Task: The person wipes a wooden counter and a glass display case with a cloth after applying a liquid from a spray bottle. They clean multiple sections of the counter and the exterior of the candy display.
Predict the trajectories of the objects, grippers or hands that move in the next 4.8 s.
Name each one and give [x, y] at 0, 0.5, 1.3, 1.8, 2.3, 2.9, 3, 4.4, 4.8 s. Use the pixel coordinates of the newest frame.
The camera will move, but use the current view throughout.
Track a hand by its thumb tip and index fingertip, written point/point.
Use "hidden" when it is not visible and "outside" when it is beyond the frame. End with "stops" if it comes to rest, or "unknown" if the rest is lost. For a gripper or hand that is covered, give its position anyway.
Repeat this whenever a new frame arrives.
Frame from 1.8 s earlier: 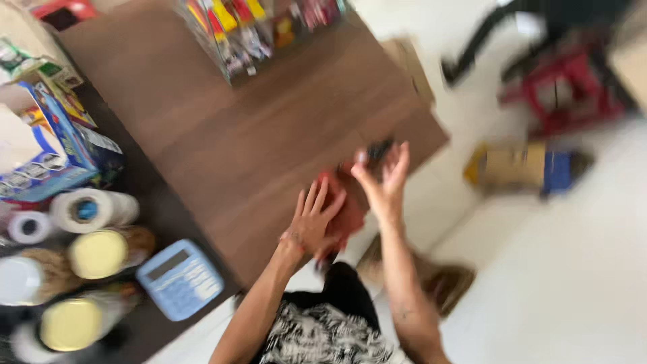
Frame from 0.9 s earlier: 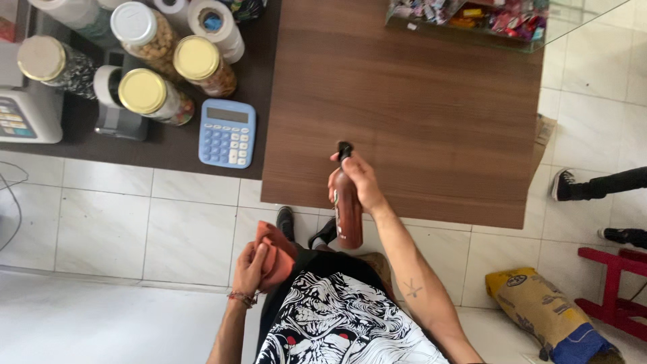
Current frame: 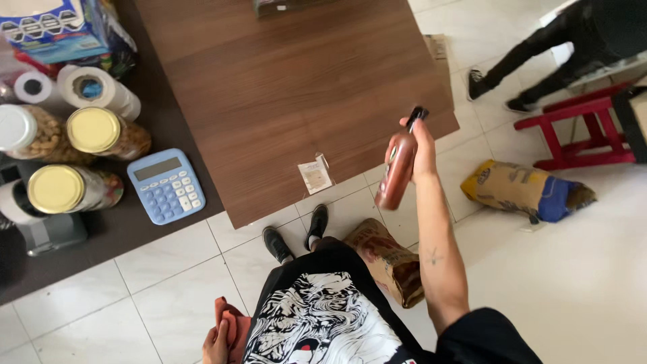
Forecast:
brown spray bottle: [398, 165] [364, 148] [240, 108] [137, 110] [142, 117] stops
red-orange cloth: [233, 326] [227, 330] [266, 306] [246, 301] [229, 252] [306, 113] [291, 103] [321, 89] [271, 142]
left hand: [226, 317]/[231, 331] [219, 321]/[226, 337] [250, 305]/[262, 306] [224, 306]/[237, 303] [209, 256]/[219, 242] [285, 239]/[285, 224] [268, 250]/[272, 240] [236, 242]/[240, 240] [220, 243]/[228, 241]
right hand: [416, 120]/[402, 123] [367, 101]/[356, 94] [227, 89]/[226, 92] [114, 100]/[118, 98] [222, 175]/[225, 171] [307, 114]/[302, 112] [271, 121]/[272, 89] [313, 81]/[311, 67] [254, 131]/[251, 136]

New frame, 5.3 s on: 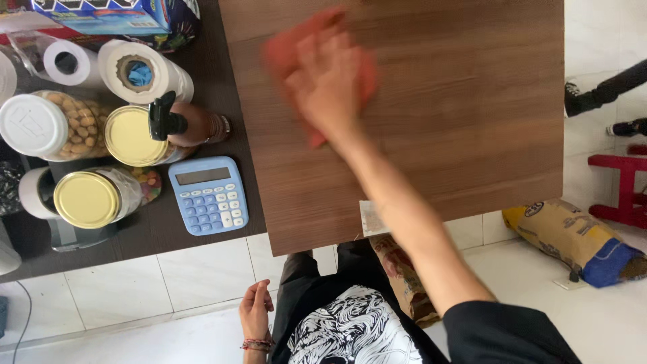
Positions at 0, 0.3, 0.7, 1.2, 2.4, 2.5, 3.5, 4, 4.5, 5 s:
red-orange cloth: [321, 71] [342, 102] [320, 74] [518, 176] [503, 43] [447, 39] [545, 137] [376, 128] [508, 174] [412, 191]
left hand: [261, 282]/[271, 282] [257, 282]/[264, 283] [260, 302]/[266, 307] [254, 285]/[255, 294] [303, 280]/[305, 290] [309, 280]/[311, 289] [297, 298]/[300, 303] [297, 319]/[301, 325] [297, 296]/[299, 300] [298, 307]/[301, 311]
right hand: [294, 77]/[303, 39] [331, 86]/[320, 95] [288, 83]/[300, 45] [517, 164]/[536, 146] [477, 36]/[501, 13] [422, 44]/[440, 14] [532, 131]/[552, 117] [367, 154]/[368, 134] [493, 188]/[508, 165] [399, 207]/[404, 189]

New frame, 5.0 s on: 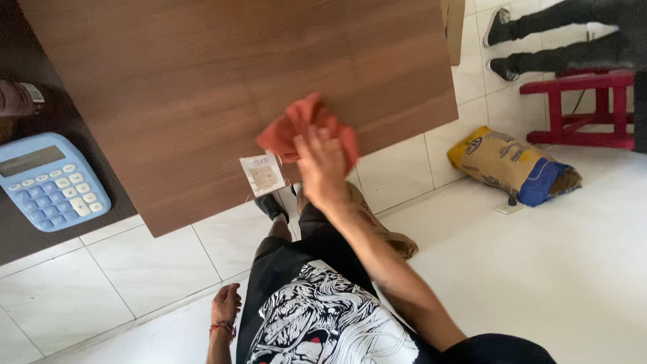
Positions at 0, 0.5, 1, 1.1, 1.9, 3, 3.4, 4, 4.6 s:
red-orange cloth: [308, 136] [403, 111] [300, 42] [277, 7] outside [311, 100] [226, 122] [336, 153] [431, 46]
left hand: [236, 283]/[242, 286] [229, 269]/[232, 273] [251, 263]/[255, 263] [259, 253]/[264, 254] [298, 261]/[306, 264] [264, 288]/[270, 289] [275, 311]/[279, 312] [249, 306]/[254, 305] [241, 294]/[246, 292]
right hand: [300, 157]/[298, 135] [387, 124]/[403, 102] [292, 71]/[283, 43] [280, 31]/[260, 2] [289, 4]/outside [313, 121]/[295, 101] [221, 145]/[210, 132] [331, 163]/[316, 139] [403, 38]/[427, 19]

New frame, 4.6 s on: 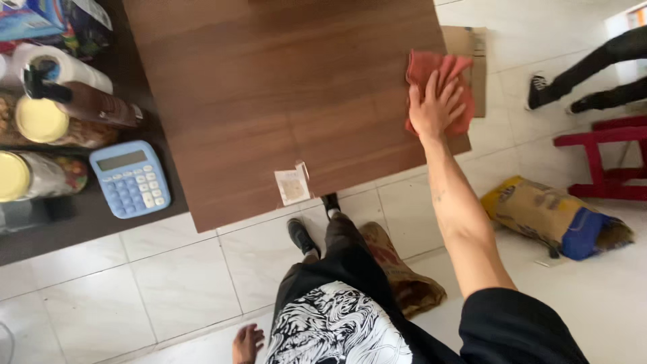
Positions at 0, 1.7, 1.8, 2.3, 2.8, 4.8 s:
brown spray bottle: [86, 101] [86, 101] [86, 101] [86, 101] [86, 101] [199, 5]
red-orange cloth: [439, 91] [421, 35] [425, 62] [283, 100] [204, 185] [231, 164]
left hand: [253, 320]/[258, 320] [268, 281]/[274, 286] [267, 282]/[272, 286] [222, 305]/[229, 305] [211, 306]/[219, 305] unknown
right hand: [413, 85]/[435, 70] [415, 57]/[417, 39] [419, 81]/[425, 59] [277, 124]/[272, 98] [215, 209]/[198, 191] outside

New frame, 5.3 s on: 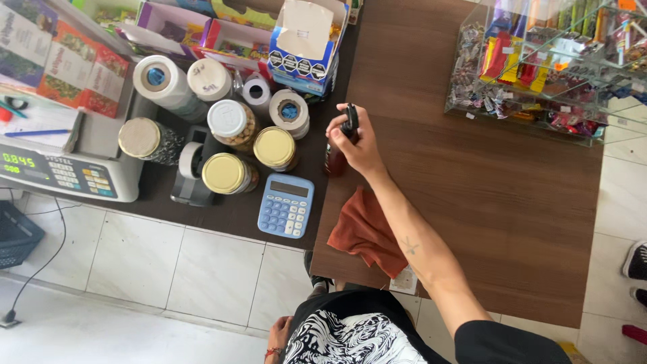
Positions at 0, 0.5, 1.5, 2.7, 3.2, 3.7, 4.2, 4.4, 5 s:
brown spray bottle: [339, 144] [314, 140] [310, 155] stops
red-orange cloth: [364, 233] [364, 233] [387, 149] [374, 57] [381, 137] [413, 60] [423, 27] [397, 19] [375, 80]
left hand: [296, 312]/[298, 315] [251, 261]/[256, 260] [187, 236]/[208, 237] [185, 243]/[207, 253] [183, 236]/[204, 241] [182, 243]/[203, 255] [189, 253]/[197, 259] [192, 251]/[196, 256] [183, 239]/[202, 245]
right hand: [333, 128]/[337, 110] [294, 153]/[310, 116] [381, 157]/[384, 133] [359, 71]/[363, 48] [363, 146]/[380, 121] [398, 62]/[430, 45] [406, 11]/[420, 4] [379, 19]/outside [359, 91]/[373, 68]

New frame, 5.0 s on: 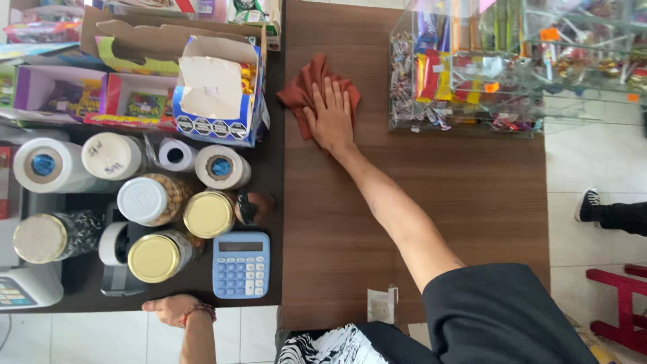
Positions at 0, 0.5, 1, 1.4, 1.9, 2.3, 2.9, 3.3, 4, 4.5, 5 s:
red-orange cloth: [318, 94] [332, 176] [345, 142] [350, 75] [352, 36] [321, 76] [344, 194] [356, 144] [362, 50] [348, 47] [332, 43]
left hand: [140, 308]/[167, 304] [142, 296]/[165, 292] [144, 305]/[165, 300] [142, 309]/[172, 310] [146, 314]/[178, 311] [147, 307]/[178, 298] [152, 298]/[165, 293] [155, 299]/[172, 296] [149, 313]/[178, 310] [174, 322]/[166, 319] [152, 314]/[181, 311]
right hand: [304, 107]/[313, 82] [318, 190]/[325, 162] [329, 151]/[346, 126] [333, 81]/[358, 58] [324, 26]/[347, 2] [302, 88]/[309, 60] [329, 207]/[337, 179] [342, 150]/[359, 127] [343, 44]/[364, 23] unknown

